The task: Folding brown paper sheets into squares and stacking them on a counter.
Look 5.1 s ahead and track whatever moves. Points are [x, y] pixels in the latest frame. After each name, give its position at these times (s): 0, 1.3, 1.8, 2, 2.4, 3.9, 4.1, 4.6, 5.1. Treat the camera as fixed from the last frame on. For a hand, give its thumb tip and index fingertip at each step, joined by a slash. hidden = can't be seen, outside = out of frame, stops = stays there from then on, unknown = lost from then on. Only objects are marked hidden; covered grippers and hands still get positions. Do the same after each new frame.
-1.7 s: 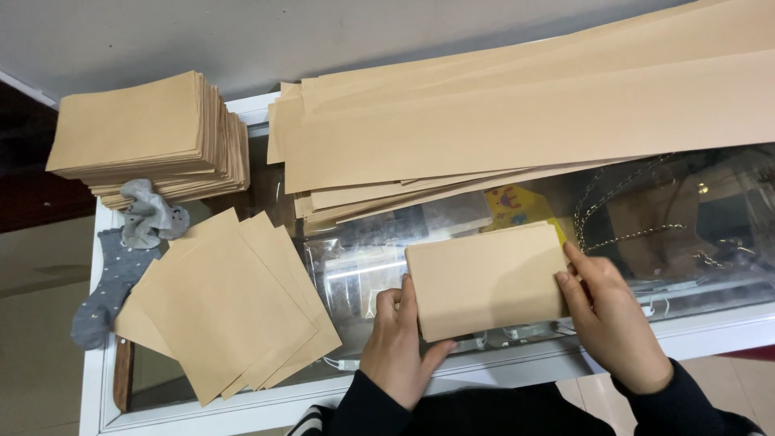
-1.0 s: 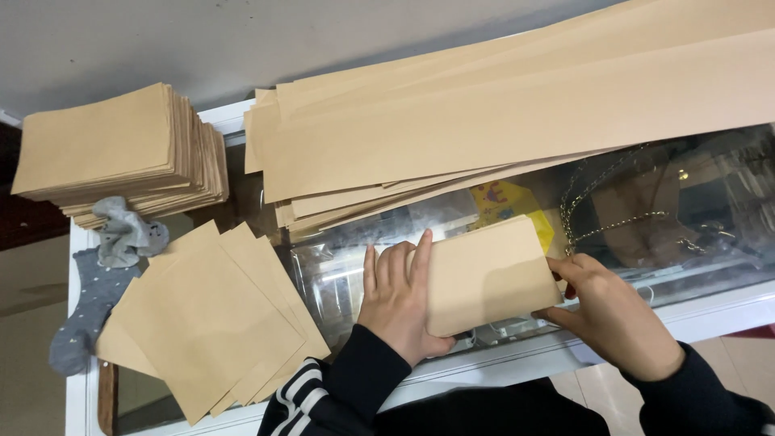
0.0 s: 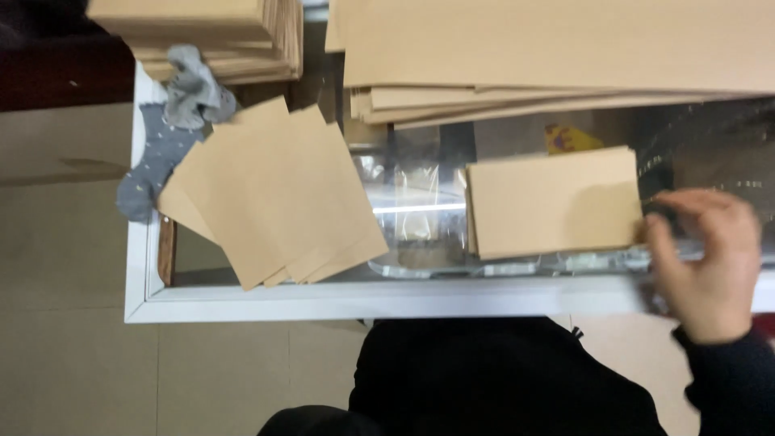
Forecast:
loose bunch of brown paper sheets: [274, 194] [274, 194] [274, 194] [274, 194] [274, 194] [329, 208] [288, 174] [707, 81] [617, 115]
right hand: [653, 220]/[663, 202] [684, 243]/[704, 236] [688, 247]/[705, 238] [685, 247]/[704, 238] [668, 241]/[696, 233] [697, 219]/[714, 199] [727, 181]/[741, 158] [698, 118]/outside [646, 138]/[685, 88]

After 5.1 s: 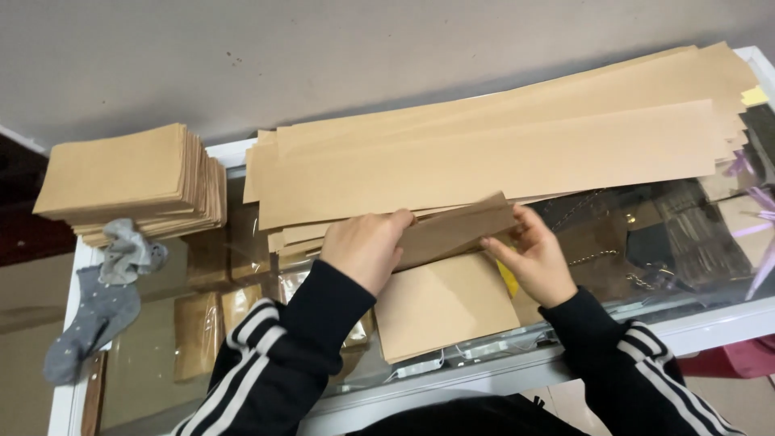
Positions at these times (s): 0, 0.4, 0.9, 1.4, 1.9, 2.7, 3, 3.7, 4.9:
loose bunch of brown paper sheets: [446, 234] [432, 231] [429, 219] [417, 228] [424, 229] [427, 235] [444, 224] [436, 232] hidden
left hand: [391, 251]/[405, 225] [377, 257]/[384, 227] [368, 238]/[359, 211] [378, 265]/[358, 249] [402, 262]/[367, 236] [398, 251]/[372, 237] [380, 249]/[381, 240] [371, 256]/[373, 240] [402, 326]/[363, 302]
right hand: [481, 243]/[496, 205] [478, 243]/[493, 198] [482, 229]/[495, 194] [451, 246]/[474, 186] [459, 249]/[479, 197] [488, 225]/[480, 201] [492, 225]/[492, 192] [509, 232]/[494, 210] [481, 311]/[505, 274]

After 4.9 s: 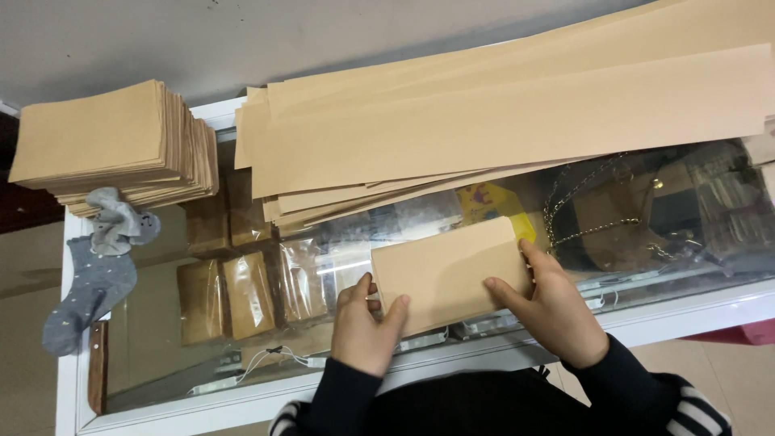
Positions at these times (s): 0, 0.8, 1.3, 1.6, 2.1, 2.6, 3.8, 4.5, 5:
left hand: [405, 298]/[364, 271] [402, 307]/[380, 285] [404, 303]/[378, 276] [394, 309]/[365, 264] [404, 311]/[387, 269] [397, 298]/[388, 287] [390, 296]/[379, 269] [375, 302]/[375, 262] [366, 303]/[362, 262]
right hand: [490, 283]/[517, 244] [483, 291]/[511, 267] [490, 284]/[510, 252] [492, 290]/[522, 237] [482, 297]/[534, 217] [483, 287]/[505, 245] [483, 290]/[486, 252] [497, 270]/[498, 247] [498, 272]/[491, 252]

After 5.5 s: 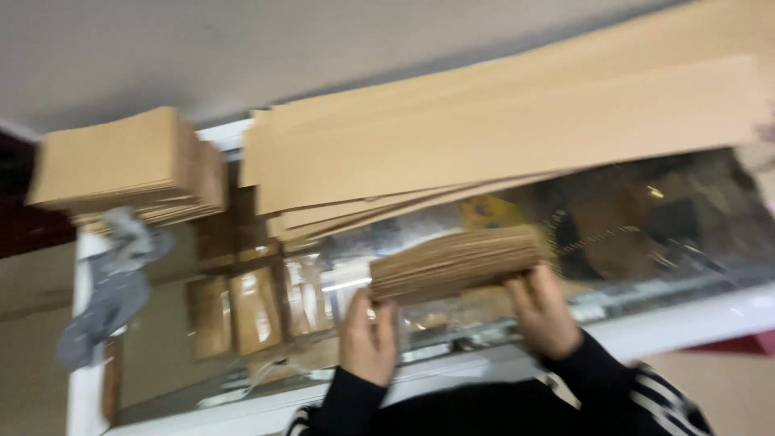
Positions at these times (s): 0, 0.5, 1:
neat stack of brown paper rectangles: [455, 263] [257, 294] [174, 316]
left hand: [381, 308]/[376, 290] [238, 372]/[236, 364] [194, 369]/[194, 379]
right hand: [507, 279]/[511, 260] [498, 281]/[493, 253] [491, 286]/[485, 263]

